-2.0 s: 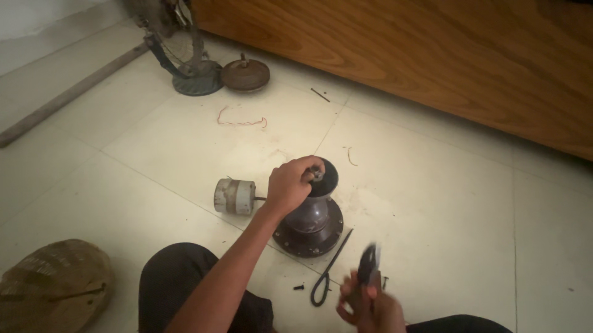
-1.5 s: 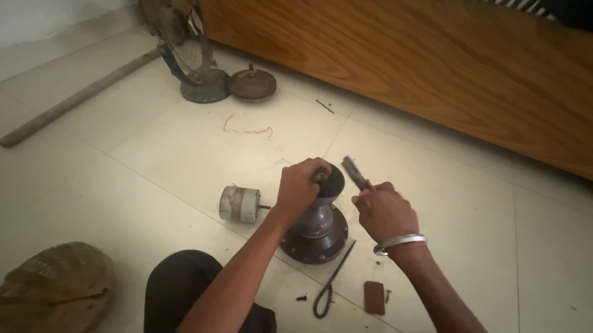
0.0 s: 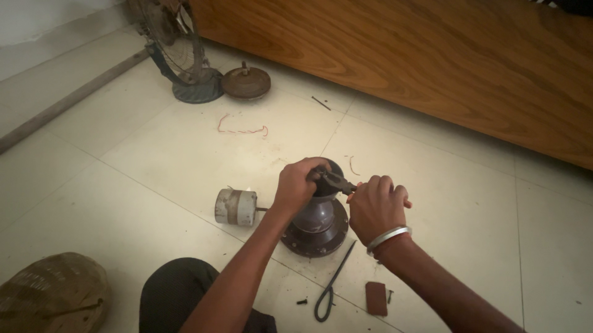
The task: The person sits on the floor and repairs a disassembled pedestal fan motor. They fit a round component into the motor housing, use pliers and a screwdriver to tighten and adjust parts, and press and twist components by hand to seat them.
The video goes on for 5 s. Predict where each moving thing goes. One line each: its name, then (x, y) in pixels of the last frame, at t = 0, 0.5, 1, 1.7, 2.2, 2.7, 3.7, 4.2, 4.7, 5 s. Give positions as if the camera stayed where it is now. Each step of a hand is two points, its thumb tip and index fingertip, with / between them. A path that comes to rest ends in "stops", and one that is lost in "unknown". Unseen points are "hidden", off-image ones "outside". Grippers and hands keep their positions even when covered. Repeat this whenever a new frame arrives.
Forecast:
red-handled pliers: (354, 190) (356, 190) (355, 189) (347, 191) (341, 205) (365, 204) (388, 248) stops
dark fan motor housing with flared canopy: (315, 215) (314, 213) (313, 212) (314, 212) (311, 216) (310, 212) (317, 203) (306, 204) stops
left hand: (310, 177)/(326, 165) (307, 182)/(325, 168) (303, 185)/(323, 171) (305, 182)/(323, 166) (305, 185)/(321, 170) (306, 178)/(316, 165) (303, 170)/(315, 168) (300, 173)/(310, 168) (296, 178)/(306, 169) (297, 179)/(307, 169)
right hand: (353, 195)/(373, 203) (357, 199)/(374, 198) (355, 198)/(373, 200) (352, 202)/(366, 206) (350, 214)/(346, 225) (364, 218)/(375, 232) (335, 184)/(340, 178) (320, 180)/(326, 180) (317, 183)/(322, 185) (320, 182)/(322, 179)

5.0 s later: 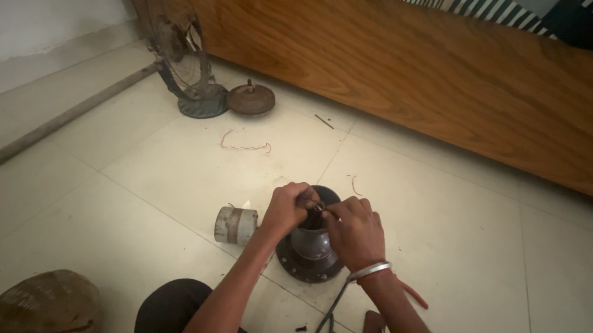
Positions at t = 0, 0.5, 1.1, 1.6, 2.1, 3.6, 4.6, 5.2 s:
left hand: (302, 210)/(313, 200) (305, 209)/(312, 199) (312, 215)/(317, 206) (312, 213)/(318, 207) (316, 211)/(318, 206) (314, 209)/(317, 203) stops
right hand: (327, 216)/(329, 212) (325, 215)/(328, 214) (336, 222)/(341, 221) (334, 224)/(340, 220) (335, 219)/(343, 222) (331, 222)/(337, 218) (337, 217)/(341, 219) (328, 219)/(333, 219)

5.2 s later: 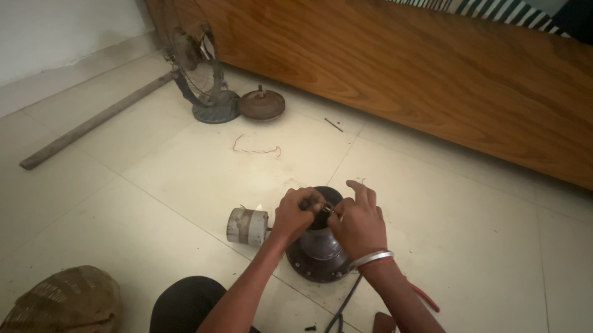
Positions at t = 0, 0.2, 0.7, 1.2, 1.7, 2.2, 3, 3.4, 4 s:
dark fan motor housing with flared canopy: (318, 241) (316, 243) (322, 243) (328, 245) (333, 248) (342, 248) (335, 240) (333, 235) (327, 234)
left hand: (317, 206)/(320, 201) (317, 207)/(321, 200) (317, 197)/(325, 193) (325, 202)/(327, 196) (332, 209)/(341, 190) (327, 215)/(342, 194) (323, 204)/(335, 195) (321, 194)/(329, 194) (329, 197)/(332, 192)
right hand: (333, 216)/(338, 216) (331, 219)/(337, 209) (336, 215)/(339, 214) (339, 216)/(341, 215) (346, 214)/(345, 216) (367, 212)/(370, 209) (357, 210)/(359, 202) (354, 204)/(355, 197) (347, 206)/(347, 206)

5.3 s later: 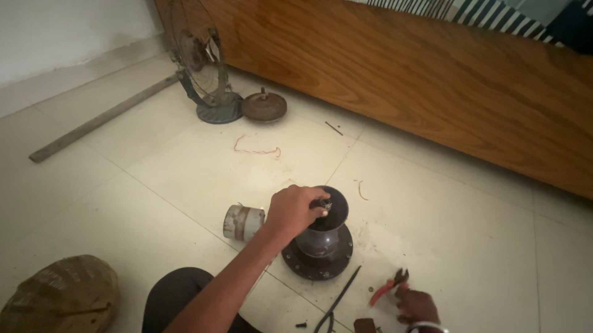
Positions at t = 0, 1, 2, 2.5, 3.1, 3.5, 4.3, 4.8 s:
red-handled pliers: (394, 285) (360, 226) (344, 230) (343, 229) (342, 227) (342, 226) (339, 229) (340, 237)
left hand: (325, 213)/(326, 196) (324, 211)/(327, 197) (314, 207)/(320, 198) (313, 205)/(319, 195) (311, 203)/(316, 200) (310, 201)/(316, 201) (310, 206)/(314, 205) (315, 204)/(321, 203)
right hand: (394, 282)/(389, 294) (368, 269)/(354, 235) (352, 253)/(345, 236) (352, 248)/(347, 239) (354, 252)/(348, 236) (358, 258)/(349, 235) (343, 240)/(348, 236) (365, 261)/(355, 260)

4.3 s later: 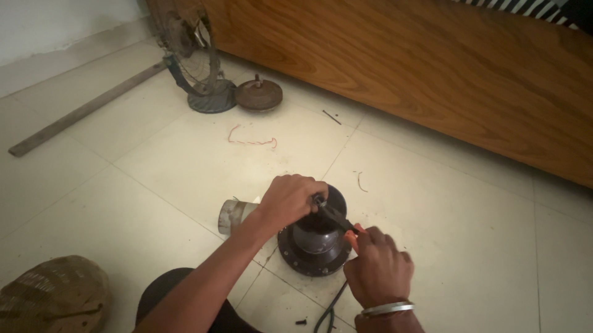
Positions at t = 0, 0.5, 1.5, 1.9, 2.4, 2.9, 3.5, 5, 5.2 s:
red-handled pliers: (350, 230) (350, 237) (396, 289) (395, 291) (397, 291) (395, 289) stops
left hand: (315, 203)/(320, 201) (321, 201)/(328, 199) (340, 196)/(323, 199) (337, 196)/(322, 196) (328, 196)/(322, 195) (334, 213)/(324, 201) (339, 200)/(333, 195) (308, 308)/(311, 300) (310, 308)/(310, 306)
right hand: (352, 239)/(357, 234) (376, 262)/(364, 260) (394, 298)/(400, 299) (397, 302)/(407, 308) (401, 298)/(409, 303) (398, 297)/(409, 299) (402, 297)/(412, 297) (374, 288)/(376, 290) (368, 307)/(375, 315)

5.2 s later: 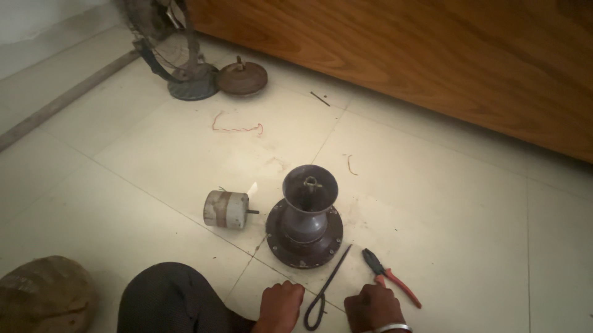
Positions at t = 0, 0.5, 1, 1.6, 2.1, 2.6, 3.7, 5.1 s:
reddish-brown sandpaper piece: hidden hidden hidden (311, 303) (303, 288) (297, 284) (272, 289) (262, 280)
thin metal screw: hidden hidden hidden (326, 299) (334, 295) hidden hidden (306, 293)
left hand: (296, 301)/(297, 299) (296, 269)/(301, 265) (295, 276)/(303, 271) (310, 292)/(315, 289) (296, 266)/(308, 269) (291, 265)/(302, 268) (269, 272)/(257, 273) (303, 288)/(306, 287)
right hand: (353, 299)/(360, 305) (347, 302)/(355, 302) (343, 313)/(350, 310) (319, 309)/(320, 297) (337, 289)/(328, 281) (331, 291)/(324, 279) (336, 301)/(341, 289) (312, 293)/(316, 288)

